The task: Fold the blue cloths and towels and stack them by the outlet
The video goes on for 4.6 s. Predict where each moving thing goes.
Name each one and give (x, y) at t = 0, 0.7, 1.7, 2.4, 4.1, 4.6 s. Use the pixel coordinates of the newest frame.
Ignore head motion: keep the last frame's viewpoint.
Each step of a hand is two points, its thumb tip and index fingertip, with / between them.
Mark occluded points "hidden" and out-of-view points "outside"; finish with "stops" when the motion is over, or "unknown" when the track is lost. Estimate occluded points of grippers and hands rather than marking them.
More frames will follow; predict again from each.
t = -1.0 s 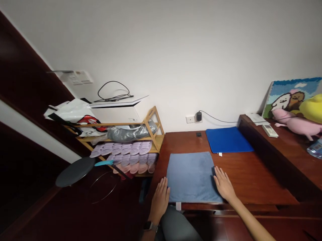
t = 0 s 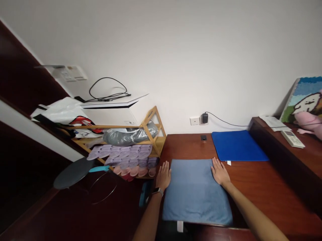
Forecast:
light blue-gray towel: (195, 189) (195, 189) (207, 203) (255, 195) (231, 180) (229, 177)
left hand: (169, 168)/(169, 160) (198, 205)/(194, 190) (168, 220)/(172, 215) (214, 157)/(209, 156) (207, 202)/(211, 197) (213, 203)/(214, 189)
right hand: (211, 166)/(212, 158) (219, 204)/(220, 190) (255, 233)/(241, 219) (303, 159)/(293, 158) (272, 206)/(266, 196) (256, 196)/(255, 184)

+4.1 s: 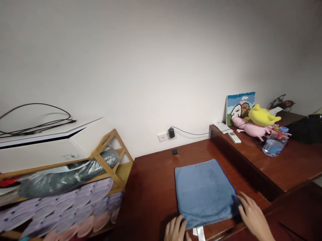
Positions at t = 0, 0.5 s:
left hand: (185, 230)/(189, 220) (191, 227)/(190, 209)
right hand: (238, 204)/(233, 196) (226, 199)/(223, 188)

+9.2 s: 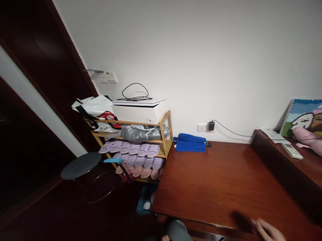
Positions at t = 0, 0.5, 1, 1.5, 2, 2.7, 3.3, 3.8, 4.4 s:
royal blue cloth: (191, 146) (189, 146) (195, 173) (207, 181) (211, 187) (210, 186) (209, 188) (214, 213) (224, 178)

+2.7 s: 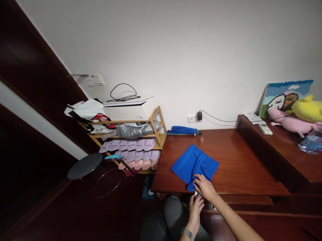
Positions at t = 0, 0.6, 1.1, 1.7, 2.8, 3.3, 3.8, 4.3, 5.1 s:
royal blue cloth: (195, 166) (194, 168) (192, 183) (202, 157) (203, 165) (205, 168) stops
right hand: (197, 185)/(192, 181) (191, 192)/(184, 189) (215, 155)/(213, 156) (260, 120)/(259, 123) (253, 176)/(250, 174) (254, 183)/(254, 182) (233, 179)/(233, 170) (187, 158)/(186, 152) (232, 155)/(234, 150)

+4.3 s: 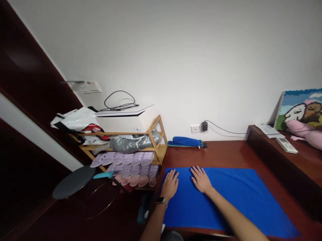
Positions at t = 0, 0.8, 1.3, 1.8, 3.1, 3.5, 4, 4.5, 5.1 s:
left hand: (177, 179)/(179, 172) (173, 174)/(171, 167) (172, 174)/(170, 167) (172, 175)/(170, 167) (179, 175)/(178, 168) (172, 176)/(170, 168) (174, 198)/(175, 188) (173, 204)/(173, 191) (172, 194)/(173, 185)
right hand: (192, 178)/(191, 169) (246, 175)/(248, 168) (228, 171)/(230, 165) (215, 176)/(216, 168) (194, 177)/(194, 168) (251, 175)/(254, 169) (204, 190)/(202, 178) (237, 204)/(234, 191) (233, 185)/(231, 176)

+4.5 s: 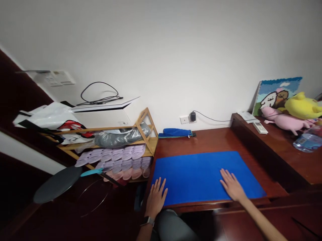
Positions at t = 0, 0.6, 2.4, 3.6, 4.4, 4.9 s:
royal blue cloth: (203, 176) (203, 176) (201, 178) (173, 187) (169, 186) (172, 172)
left hand: (166, 189)/(165, 178) (164, 180)/(164, 173) unknown
right hand: (220, 180)/(219, 171) (218, 166)/(216, 159) (237, 154)/(235, 154) (158, 162)/(156, 163) (158, 158)/(159, 158) (200, 136)/(200, 136)

